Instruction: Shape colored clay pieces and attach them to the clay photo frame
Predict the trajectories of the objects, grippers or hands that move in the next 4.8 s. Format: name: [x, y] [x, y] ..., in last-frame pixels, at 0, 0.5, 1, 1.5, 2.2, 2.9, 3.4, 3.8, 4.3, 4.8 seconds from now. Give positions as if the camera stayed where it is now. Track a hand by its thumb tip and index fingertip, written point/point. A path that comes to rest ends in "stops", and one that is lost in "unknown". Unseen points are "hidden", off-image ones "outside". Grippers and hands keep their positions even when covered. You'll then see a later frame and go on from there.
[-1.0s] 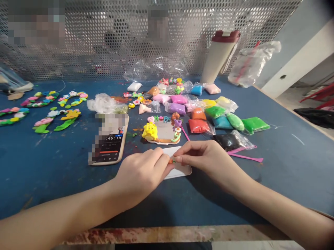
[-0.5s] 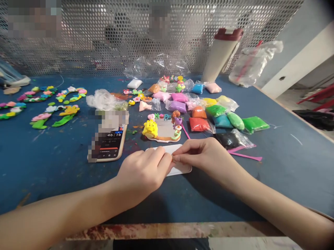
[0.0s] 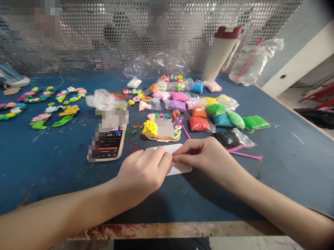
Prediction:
small orange clay carrot with green leaves: [172, 160] [172, 159] [173, 159] [169, 155] [174, 155] [176, 155] [176, 156] [176, 152] stops
left hand: [172, 160]/[162, 168] [172, 161]/[163, 165] [172, 160]/[163, 167] [171, 157]/[161, 162] [171, 163]/[164, 160] [155, 155]/[158, 160] [159, 157]/[163, 160] [164, 151]/[169, 144] [164, 152]/[167, 146] [163, 151]/[166, 147]
right hand: [173, 159]/[173, 162] [176, 152]/[175, 154] [173, 156]/[175, 159] [174, 156]/[175, 144] [170, 158]/[173, 150] [173, 158]/[174, 148] [173, 155]/[175, 150] [175, 155]/[176, 148] stops

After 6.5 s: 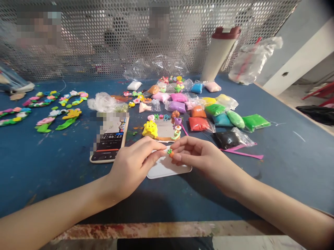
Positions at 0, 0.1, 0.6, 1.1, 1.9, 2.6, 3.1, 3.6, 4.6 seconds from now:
small orange clay carrot with green leaves: [171, 154] [171, 154] [170, 154] [173, 150] [171, 144] [163, 142] [164, 148] stops
thin metal needle tool: hidden hidden hidden hidden hidden [227, 158] [229, 156] [222, 161] [193, 180]
left hand: [162, 150]/[166, 152] [162, 151]/[166, 152] [164, 154]/[165, 153] [162, 149]/[162, 155] [174, 144]/[168, 160] [163, 141]/[165, 153] [164, 145]/[163, 158] stops
right hand: [171, 154]/[172, 151] [171, 155]/[172, 151] [170, 156]/[172, 152] [172, 152]/[174, 147] [174, 147]/[175, 139] [213, 133]/[212, 137] [214, 135]/[211, 141] [225, 141]/[231, 149] [160, 151]/[166, 154]

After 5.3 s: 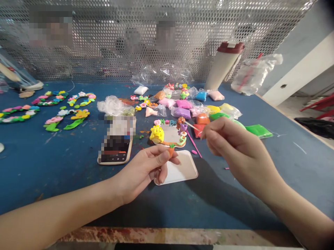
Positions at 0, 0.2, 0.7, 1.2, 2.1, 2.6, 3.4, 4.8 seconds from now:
small orange clay carrot with green leaves: [171, 151] [172, 152] [173, 153] [173, 153] [173, 153] [176, 157] [178, 162] [170, 154]
thin metal needle tool: [205, 135] [200, 157] [197, 157] [198, 158] [199, 158] [200, 146] [210, 176] [197, 156]
left hand: [174, 149]/[176, 162] [176, 150]/[177, 161] [176, 152]/[177, 166] [176, 153]/[177, 166] [178, 153]/[178, 166] [182, 160]/[178, 172] [180, 160]/[181, 170] [174, 151]/[171, 158]
right hand: [204, 132]/[207, 145] [193, 152]/[190, 158] [187, 157]/[182, 162] [190, 158]/[185, 165] [191, 158]/[187, 165] [178, 160]/[174, 156] [177, 163]/[174, 162] [196, 154]/[191, 163]

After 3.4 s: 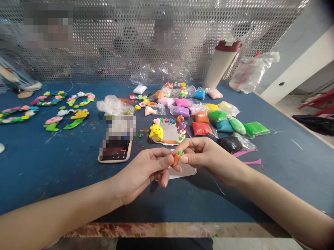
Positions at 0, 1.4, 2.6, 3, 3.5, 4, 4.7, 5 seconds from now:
small orange clay carrot with green leaves: [177, 158] [169, 150] [169, 150] [171, 152] stops
thin metal needle tool: [208, 170] [196, 152] [196, 153] [196, 156] [197, 155] [197, 157] [211, 145] [210, 141]
left hand: [179, 155]/[180, 165] [173, 147]/[170, 154] [174, 147]/[170, 156] [174, 149]/[172, 156] [175, 149]/[173, 157] [174, 150]/[173, 157] [174, 148]/[174, 155] [176, 150]/[173, 158]
right hand: [176, 159]/[173, 159] [194, 150]/[190, 159] [199, 152]/[194, 162] [198, 155]/[191, 161] [199, 153]/[193, 159] [200, 156]/[194, 163] [206, 144]/[203, 151] [207, 137]/[208, 142]

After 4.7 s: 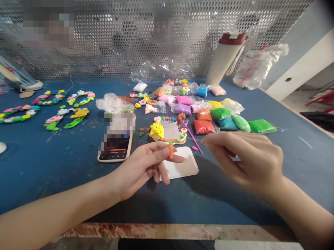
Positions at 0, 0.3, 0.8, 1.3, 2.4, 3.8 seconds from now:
small orange clay carrot with green leaves: [171, 151] [172, 151] [173, 154] [174, 153] [183, 140] [173, 136]
thin metal needle tool: [214, 144] [213, 139] [222, 139] hidden [214, 124] [214, 124]
left hand: [174, 148]/[174, 155] [176, 149]/[173, 158] [177, 151]/[174, 162] [176, 150]/[175, 165] [174, 165]/[174, 179] [172, 150]/[169, 135]
right hand: [209, 143]/[205, 151] [209, 135]/[210, 140] [218, 130]/[214, 133] [207, 123]/[207, 120] [184, 148]/[183, 147] [188, 130]/[181, 133]

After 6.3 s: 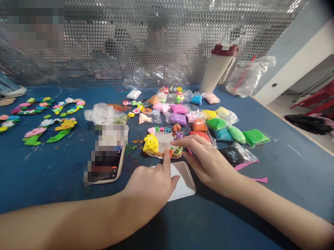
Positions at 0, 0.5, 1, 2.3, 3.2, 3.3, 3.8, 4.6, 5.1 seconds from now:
small orange clay carrot with green leaves: [171, 153] [169, 153] [170, 152] [170, 152] [170, 154] [171, 154] [171, 154] [167, 145] [168, 144]
clay-decorated photo frame: [164, 142] [164, 142] [164, 142] hidden [163, 142] [164, 142] [164, 142] [163, 132] [162, 131]
left hand: [170, 176]/[166, 153] [173, 180]/[167, 159] [171, 193]/[160, 203] unknown
right hand: [186, 152]/[173, 145] [185, 156]/[170, 148] [192, 147]/[202, 158] [179, 151]/[188, 159] [183, 157]/[187, 164] [184, 157]/[188, 165] [183, 159]/[189, 167] [196, 139]/[202, 148] [194, 142]/[199, 151]

